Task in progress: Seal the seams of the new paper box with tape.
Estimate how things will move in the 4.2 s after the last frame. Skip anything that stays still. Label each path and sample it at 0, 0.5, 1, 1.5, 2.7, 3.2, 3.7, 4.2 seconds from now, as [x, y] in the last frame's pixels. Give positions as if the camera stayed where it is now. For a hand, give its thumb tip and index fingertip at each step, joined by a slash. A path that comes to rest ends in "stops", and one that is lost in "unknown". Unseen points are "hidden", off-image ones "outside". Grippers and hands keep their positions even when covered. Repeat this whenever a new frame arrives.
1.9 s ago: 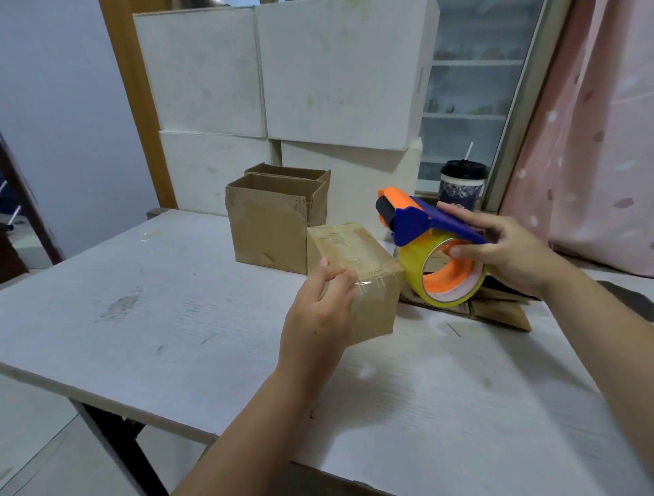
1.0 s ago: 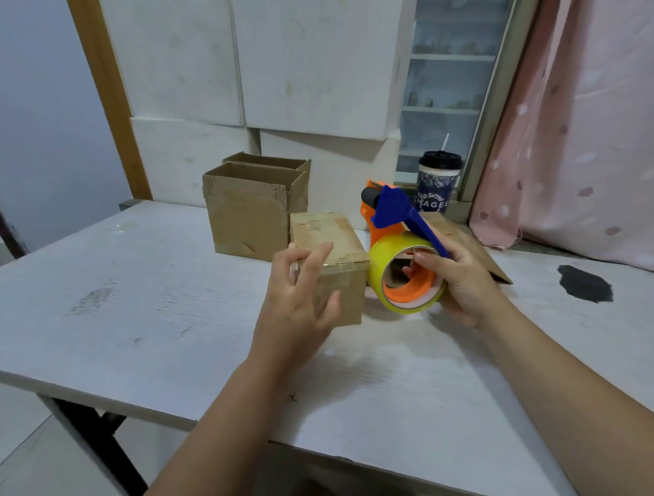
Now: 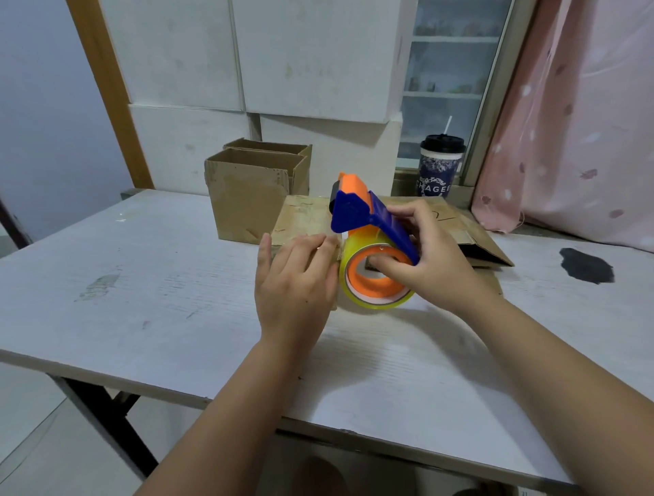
blue and orange tape dispenser with yellow roll: [374, 245] [377, 246] [384, 243] [406, 254] [426, 288] [428, 263] [435, 287] [440, 318]
small taped brown cardboard box: [307, 243] [305, 244] [309, 244] [311, 245] [314, 244] [314, 240] [319, 242] [320, 241]
left hand: [329, 251]/[325, 239] [326, 247]/[325, 238] [313, 248]/[322, 239] [313, 247]/[321, 239] [329, 265]/[327, 241] [349, 260]/[344, 237] [365, 299]/[351, 268] [364, 276]/[338, 284]
right hand: [367, 259]/[381, 212] [377, 239]/[375, 189] [386, 257]/[384, 182] [408, 258]/[407, 187] [404, 279]/[376, 233] [386, 250]/[355, 235] [402, 271]/[387, 270] [424, 294]/[415, 301]

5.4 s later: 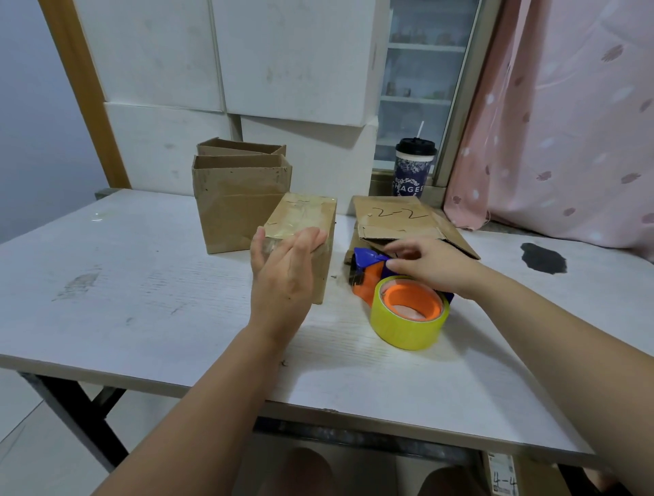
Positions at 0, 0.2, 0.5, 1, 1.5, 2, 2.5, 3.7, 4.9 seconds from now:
small taped brown cardboard box: [300, 243] [301, 244] [299, 246] [299, 248] [297, 254] [307, 252] [301, 254] [317, 252] [317, 252]
left hand: [305, 248]/[312, 228] [300, 244]/[308, 225] [295, 244]/[306, 227] [302, 247]/[300, 242] [255, 242]/[259, 231] [269, 244]/[278, 219] [267, 249]/[277, 231] [310, 219]/[299, 240] [300, 246]/[308, 225]
right hand: [385, 262]/[379, 251] [351, 233]/[336, 220] [327, 243]/[308, 228] [325, 246]/[310, 224] [329, 252]/[309, 227] [347, 240]/[323, 233] [329, 232]/[314, 233] [326, 244]/[329, 234] [332, 251]/[329, 223]

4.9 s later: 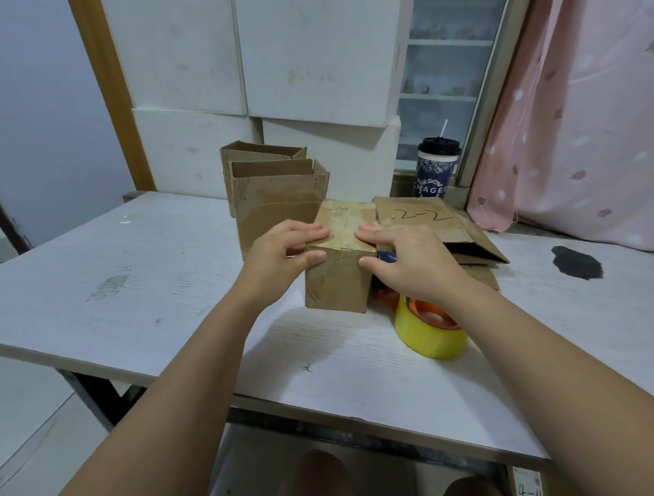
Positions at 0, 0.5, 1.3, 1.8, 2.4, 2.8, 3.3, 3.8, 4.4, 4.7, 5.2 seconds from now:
small taped brown cardboard box: [340, 256] [339, 263] [338, 258] [336, 260] [345, 201] [296, 205] [292, 234] [264, 265] [271, 276] [271, 278] [267, 273]
open brown cardboard box: [278, 207] [280, 199] [261, 177] stops
left hand: [324, 250]/[332, 229] [362, 204]/[347, 196] [299, 183]/[259, 182] [332, 220]/[334, 236] [308, 209]/[311, 169] [327, 210]/[204, 195] [252, 266]/[262, 242] [132, 241]/[182, 227] [192, 237]/[221, 249] [207, 249]/[261, 246] [244, 238]/[250, 241]
right hand: [356, 255]/[352, 226] [345, 247]/[351, 227] [346, 246]/[352, 227] [345, 251]/[349, 232] [372, 236]/[379, 191] [335, 272]/[319, 235] [325, 267]/[375, 194] [280, 311]/[312, 247] [287, 288]/[287, 245] [281, 293]/[282, 241] [293, 287]/[269, 229]

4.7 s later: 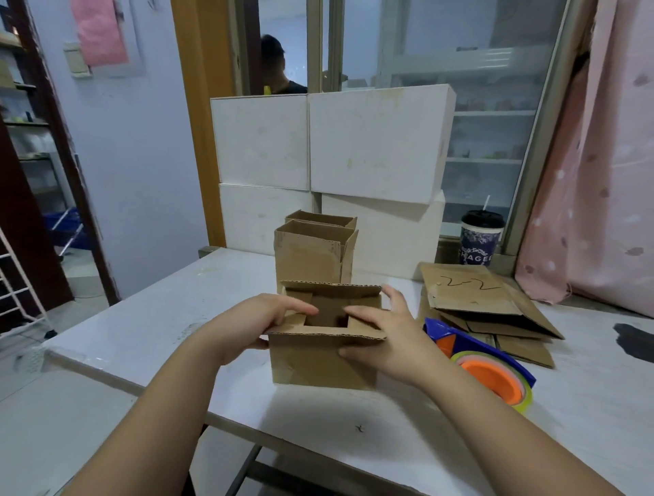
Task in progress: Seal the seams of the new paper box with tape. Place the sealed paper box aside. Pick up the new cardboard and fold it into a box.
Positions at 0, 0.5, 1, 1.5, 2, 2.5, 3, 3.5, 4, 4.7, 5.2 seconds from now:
small taped brown cardboard box: [325, 335] [321, 330] [311, 304] [295, 283] [295, 279] [286, 272] stops
brown cardboard box marked 2-2: [478, 296] [478, 296] [478, 296] [478, 296] [478, 296] [478, 296] [478, 296] [484, 289] [478, 220] [371, 349] [362, 371]
left hand: [281, 309]/[324, 309] [309, 301]/[313, 303] [272, 270]/[284, 252] [280, 292]/[257, 277] [282, 310]/[278, 295] [385, 280]/[395, 272] [426, 286]/[426, 295] [430, 301]/[434, 287] [414, 235]/[425, 226] [325, 329]/[312, 272] [309, 311]/[325, 295]
right hand: [339, 352]/[340, 304] [347, 346]/[329, 292] [332, 314]/[347, 261] [308, 282]/[340, 249] [323, 294]/[353, 248] [480, 281]/[472, 278] [549, 313]/[553, 304] [529, 313]/[548, 301] [496, 253]/[544, 204] [427, 338]/[462, 259] [390, 356]/[389, 326]

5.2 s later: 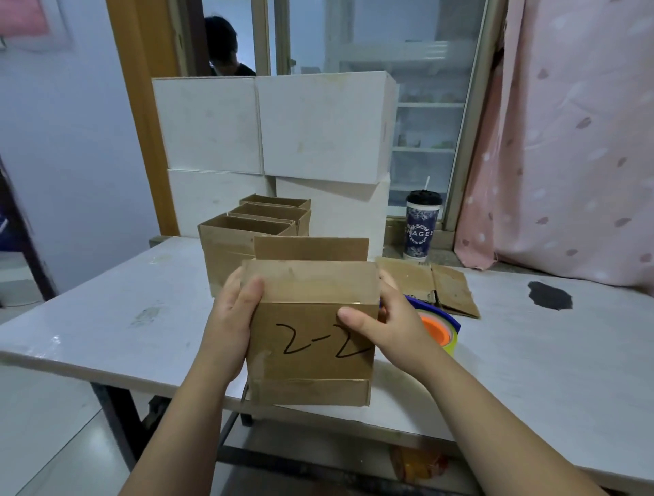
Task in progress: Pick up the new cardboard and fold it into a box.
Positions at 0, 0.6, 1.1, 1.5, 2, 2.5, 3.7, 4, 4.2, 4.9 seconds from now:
blue and orange tape dispenser with yellow roll: [436, 327] [436, 327] [436, 327] [436, 327] [436, 327] [436, 327] [436, 327] [436, 327] [436, 327] [416, 330]
brown cardboard box marked 2-2: [311, 325] [314, 339] [290, 275] [330, 263] [320, 304] [324, 324] [316, 327] [317, 328] [318, 330] [320, 334]
left hand: [259, 274]/[276, 264] [263, 285]/[285, 275] [210, 233]/[226, 226] [266, 276]/[290, 285] [275, 324]/[280, 310] [269, 320]/[273, 311] [268, 292]/[282, 316] [273, 289]/[278, 297] [277, 291]/[263, 276] [341, 309]/[334, 303]
right hand: [334, 308]/[332, 282] [351, 286]/[340, 276] [326, 280]/[316, 266] [306, 322]/[301, 324] [329, 297]/[402, 238] [331, 337]/[351, 267] [355, 286]/[342, 273] [352, 295]/[365, 264] [352, 294]/[374, 253] [410, 296]/[414, 305]

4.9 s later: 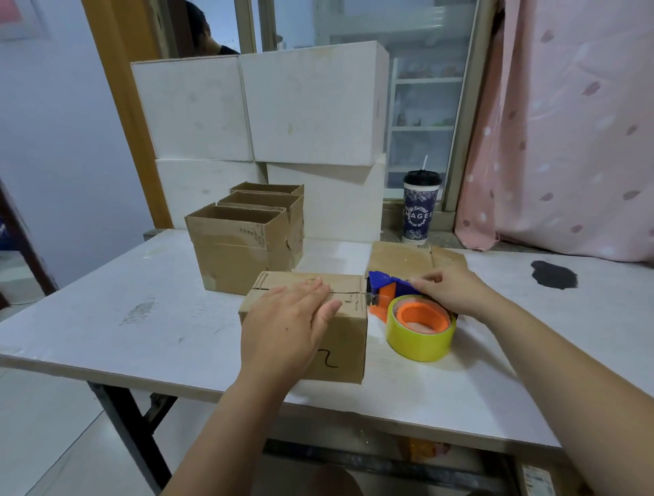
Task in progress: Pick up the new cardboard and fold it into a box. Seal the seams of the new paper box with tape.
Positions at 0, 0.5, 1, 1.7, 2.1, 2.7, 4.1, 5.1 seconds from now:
blue and orange tape dispenser with yellow roll: [413, 317] [416, 300] [422, 273] [411, 215] [395, 227] [372, 221] [375, 223] [367, 225]
brown cardboard box marked 2-2: [312, 325] [311, 323] [317, 322] [379, 303] stops
left hand: [332, 299]/[326, 293] [327, 301]/[326, 293] [334, 298]/[335, 292] [360, 213]/[366, 221] [355, 219]/[356, 225] [328, 250]/[335, 254] [323, 256]/[327, 270] [331, 263]/[327, 250]
right hand: [407, 281]/[412, 290] [433, 314]/[433, 318] [443, 257]/[413, 284] [428, 210]/[428, 176] [407, 227]/[402, 183] [380, 247]/[395, 181] [394, 228]/[395, 195] [383, 232]/[385, 193]

